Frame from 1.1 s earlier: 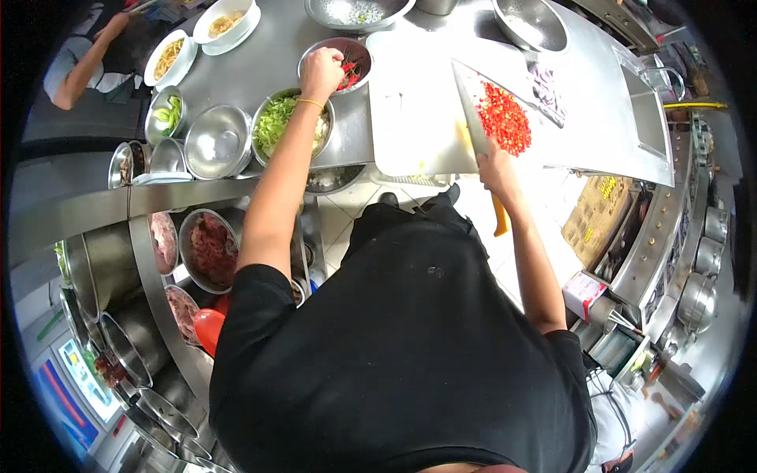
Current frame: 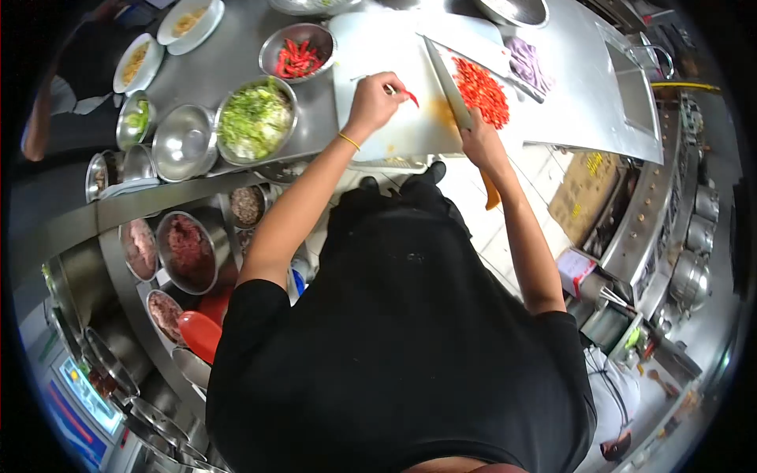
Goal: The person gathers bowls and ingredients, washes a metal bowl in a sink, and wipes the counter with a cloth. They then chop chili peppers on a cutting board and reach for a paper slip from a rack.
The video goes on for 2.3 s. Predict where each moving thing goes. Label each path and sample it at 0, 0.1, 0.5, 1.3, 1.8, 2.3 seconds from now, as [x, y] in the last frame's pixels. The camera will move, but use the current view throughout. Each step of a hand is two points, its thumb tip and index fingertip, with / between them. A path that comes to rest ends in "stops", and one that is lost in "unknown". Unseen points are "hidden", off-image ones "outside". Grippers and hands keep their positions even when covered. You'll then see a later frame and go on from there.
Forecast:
large knife with orange handle: [457, 103] [453, 103] [451, 116] [435, 97] [438, 101] [427, 91]
red chili pepper: [409, 95] [423, 111] [430, 115] [427, 114] stops
left hand: [402, 90]/[398, 87] [416, 107]/[410, 104] [419, 114]/[414, 113] stops
right hand: [466, 126]/[472, 112] [468, 127]/[471, 116] [466, 142]/[466, 127] [449, 130]/[450, 114] [450, 123]/[450, 106] [432, 115]/[443, 105]

